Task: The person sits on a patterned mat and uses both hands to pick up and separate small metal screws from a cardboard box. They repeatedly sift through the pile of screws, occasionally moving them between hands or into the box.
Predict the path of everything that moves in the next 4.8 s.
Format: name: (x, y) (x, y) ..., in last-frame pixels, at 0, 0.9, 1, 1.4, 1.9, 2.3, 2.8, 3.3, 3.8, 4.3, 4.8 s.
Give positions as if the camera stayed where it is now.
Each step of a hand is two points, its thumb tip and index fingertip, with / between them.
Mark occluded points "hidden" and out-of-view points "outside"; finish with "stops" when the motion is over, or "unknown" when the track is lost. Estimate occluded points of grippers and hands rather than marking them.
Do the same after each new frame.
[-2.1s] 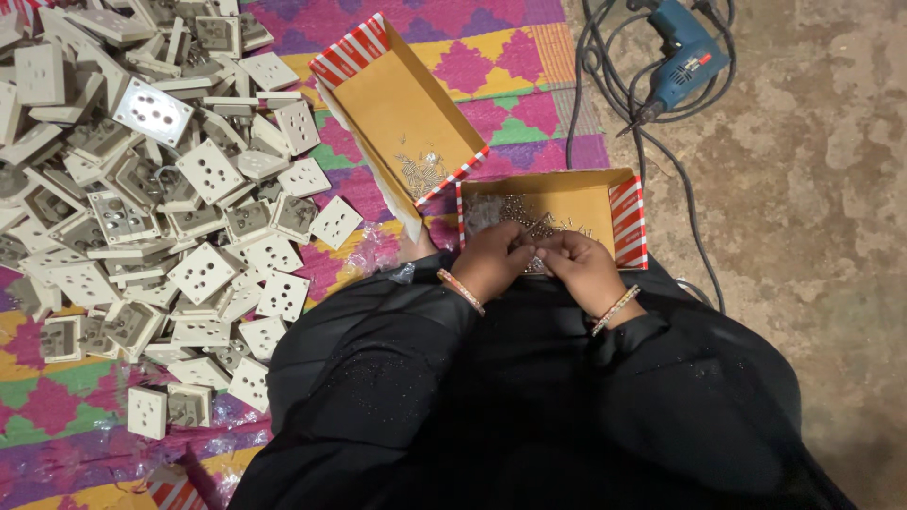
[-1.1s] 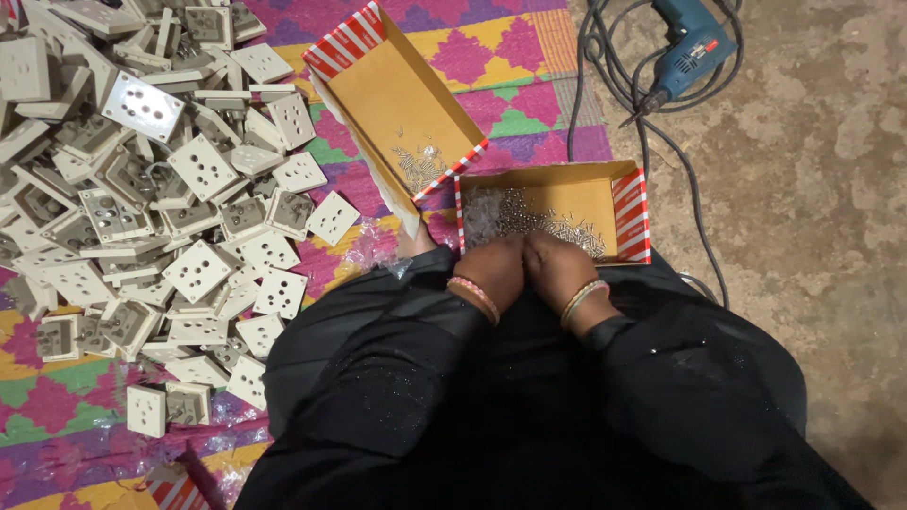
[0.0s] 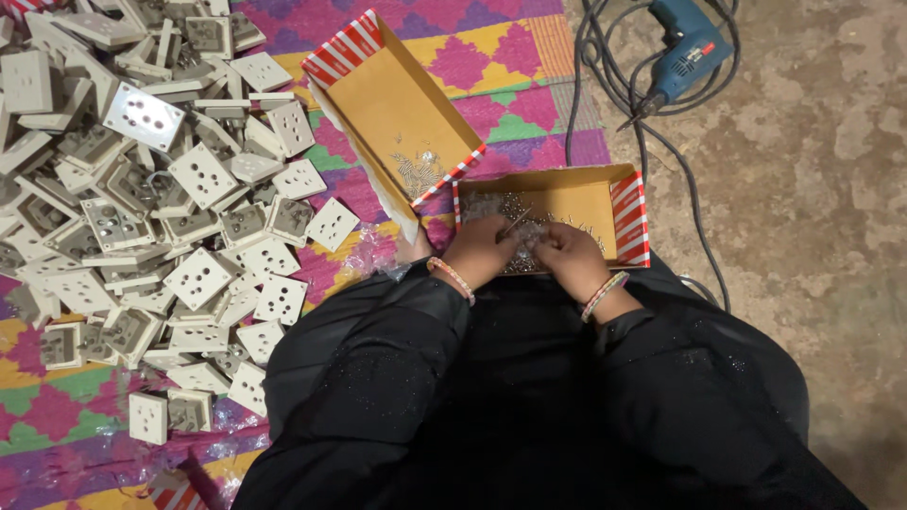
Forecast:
thin metal pick tool: (517, 221) (519, 210) (521, 212) (525, 220) (524, 214) (522, 213) (448, 204) (458, 234) (477, 227) (532, 214) (533, 206)
small clear plastic screw packet: hidden hidden hidden hidden hidden hidden hidden hidden (509, 233) (544, 226) (539, 221)
left hand: (519, 238)/(511, 234) (522, 230)/(515, 225) (521, 231)/(517, 226) (525, 237)/(519, 232) (521, 233)/(518, 229) (521, 233)/(515, 230) (449, 224)/(434, 219) (453, 251)/(445, 243) (469, 238)/(466, 236) (537, 233)/(531, 227) (532, 225)/(522, 209)
right hand: (533, 246)/(535, 243) (543, 241)/(542, 237) (545, 241)/(544, 236) (547, 239)/(544, 231) (538, 247)/(545, 237) (538, 245)/(541, 234) (555, 232)/(561, 225) (505, 237)/(491, 224) (514, 228)/(523, 226) (548, 235)/(551, 221) (550, 219)/(541, 214)

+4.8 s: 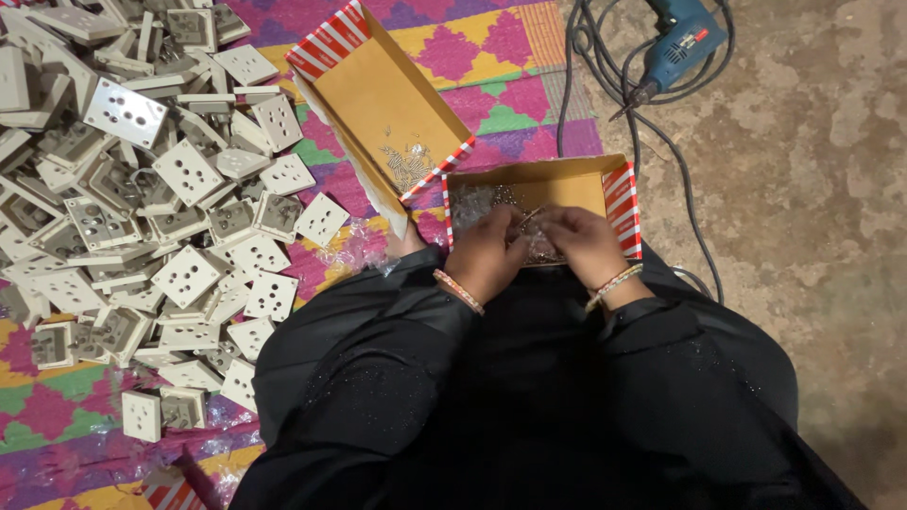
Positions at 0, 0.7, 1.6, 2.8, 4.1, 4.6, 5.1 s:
thin metal pick tool: (527, 218) (531, 242) (525, 236) (513, 222) (518, 230) (402, 247) (442, 253)
small clear plastic screw packet: (534, 232) (538, 245) (523, 249) (526, 236) (527, 246) hidden hidden
left hand: (527, 237)/(517, 222) (512, 256)/(518, 250) (509, 251)/(502, 244) (519, 241)/(516, 239) (521, 240)/(516, 237) (425, 269)/(416, 261) (437, 278)/(425, 266)
right hand: (546, 229)/(537, 225) (550, 236)/(550, 231) (521, 243)/(528, 246) (530, 244)/(526, 248) (532, 249)/(531, 240) (544, 238)/(544, 229) (521, 270)/(527, 259)

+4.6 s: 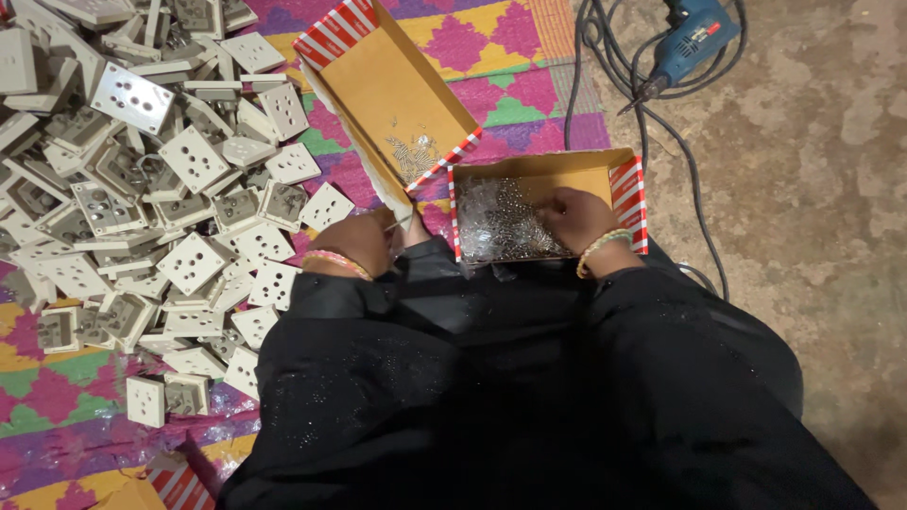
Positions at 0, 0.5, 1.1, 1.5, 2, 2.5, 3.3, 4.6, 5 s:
thin metal pick tool: (397, 224) (438, 231) (477, 218) (537, 212) (519, 201) (520, 209) (534, 209) (532, 200) (499, 169)
small clear plastic screw packet: hidden hidden (545, 211) (545, 224) (532, 212) (532, 221) (545, 211) (524, 214) (504, 209)
left hand: (421, 247)/(411, 239) (434, 256)/(421, 244) (466, 238)/(460, 232) (542, 230)/(537, 216) (531, 223)/(514, 221) (530, 226)/(518, 221) (522, 225)/(527, 213) (519, 220)/(510, 210) (497, 202)/(490, 192)
right hand: (543, 215)/(543, 206) (518, 248)/(524, 237) (548, 215)/(550, 193) (544, 230)/(545, 190) (544, 209)/(542, 211) (537, 221)/(533, 221) (557, 192)/(549, 194) (525, 208)/(525, 198) (519, 219)/(530, 216)

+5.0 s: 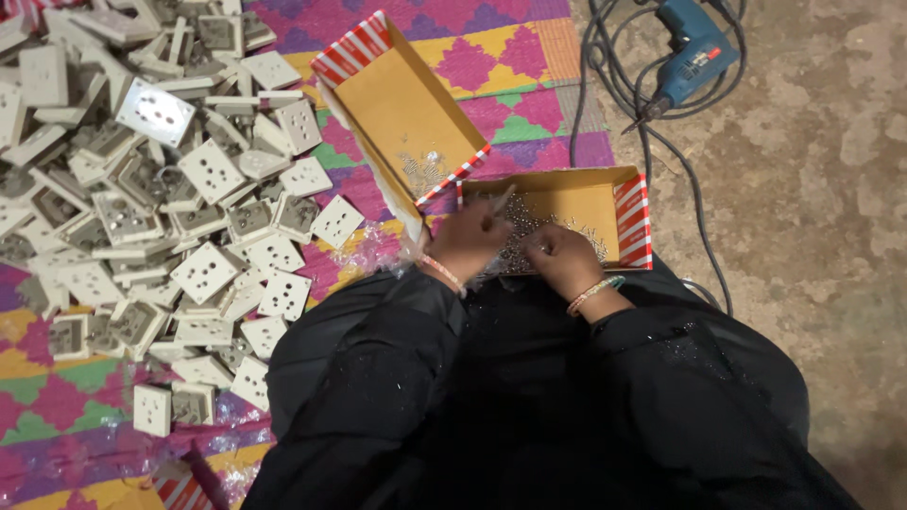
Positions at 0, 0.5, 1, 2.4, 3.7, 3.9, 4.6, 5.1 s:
thin metal pick tool: (503, 198) (511, 209) (499, 205) hidden (454, 235) (457, 230) (492, 235) (517, 238)
small clear plastic screw packet: (507, 237) (519, 225) (499, 224) (503, 212) hidden hidden hidden hidden
left hand: (501, 229)/(495, 220) (514, 235)/(507, 230) (498, 222)/(493, 222) (510, 212)/(497, 209) (457, 251)/(448, 247) (457, 250)/(447, 242) (539, 264)/(532, 258) (528, 259)/(515, 256)
right hand: (522, 246)/(533, 244) (527, 240)/(525, 239) (538, 243)/(540, 245) (542, 236)/(546, 228) (493, 235)/(488, 213) (509, 220)/(502, 205) (554, 260)/(547, 238) (540, 250)/(536, 245)

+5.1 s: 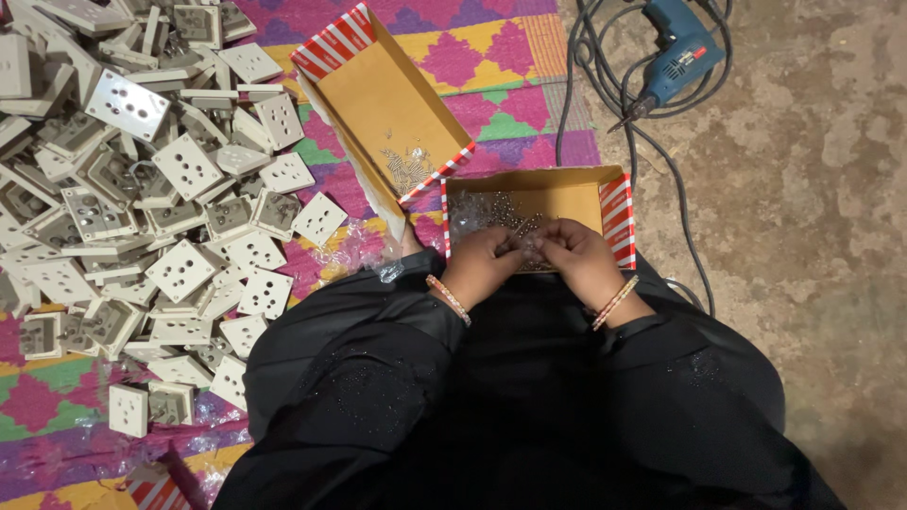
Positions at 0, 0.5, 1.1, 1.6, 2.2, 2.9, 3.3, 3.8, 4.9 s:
thin metal pick tool: (517, 231) (511, 229) (530, 240) (523, 236) (522, 220) (516, 220) (511, 216) stops
small clear plastic screw packet: (530, 248) (533, 250) (542, 240) (525, 245) (522, 230) (523, 237) (524, 231) stops
left hand: (527, 252)/(514, 249) (525, 249)/(519, 247) (514, 250)/(519, 238) (506, 249)/(511, 243) (503, 237)/(500, 230) (518, 244)/(512, 229) (515, 239)/(513, 227) (513, 230)/(509, 219) (520, 227)/(514, 223)
right hand: (540, 244)/(535, 239) (528, 251)/(526, 247) (553, 225)/(542, 220) (533, 232)/(530, 226) (520, 236)/(531, 234) (523, 249)/(532, 241) (526, 240)/(527, 234) (527, 236)/(531, 233) (524, 235)/(535, 239)

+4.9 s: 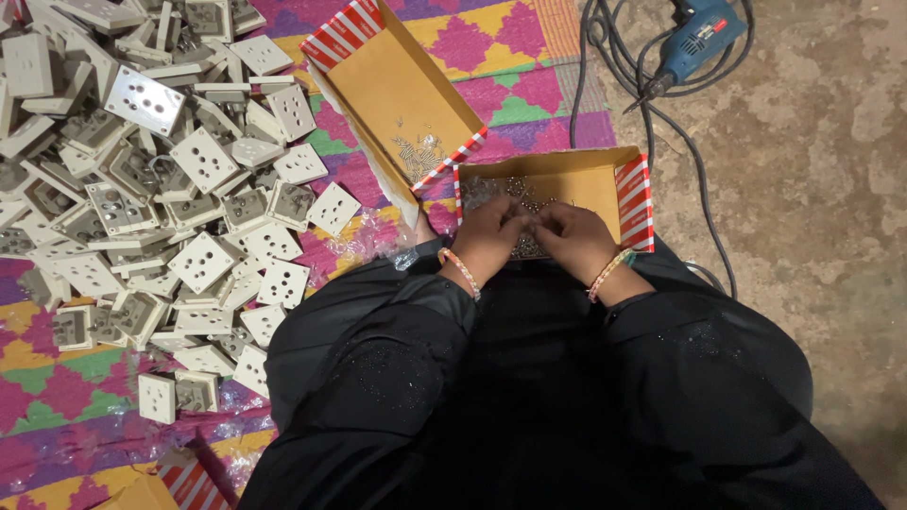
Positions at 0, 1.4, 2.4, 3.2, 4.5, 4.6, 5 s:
red-striped cardboard box full of screws: (554, 203) (554, 203) (560, 217) (545, 320) outside outside outside
thin metal pick tool: (516, 203) (452, 212) (474, 220) (370, 284) hidden hidden outside
left hand: (525, 220)/(519, 216) (446, 228)/(449, 207) (470, 234)/(462, 226) (366, 313)/(355, 284) outside outside outside
right hand: (530, 228)/(542, 231) (518, 217)/(511, 201) (601, 205)/(609, 193) (731, 265)/(706, 221) outside outside outside

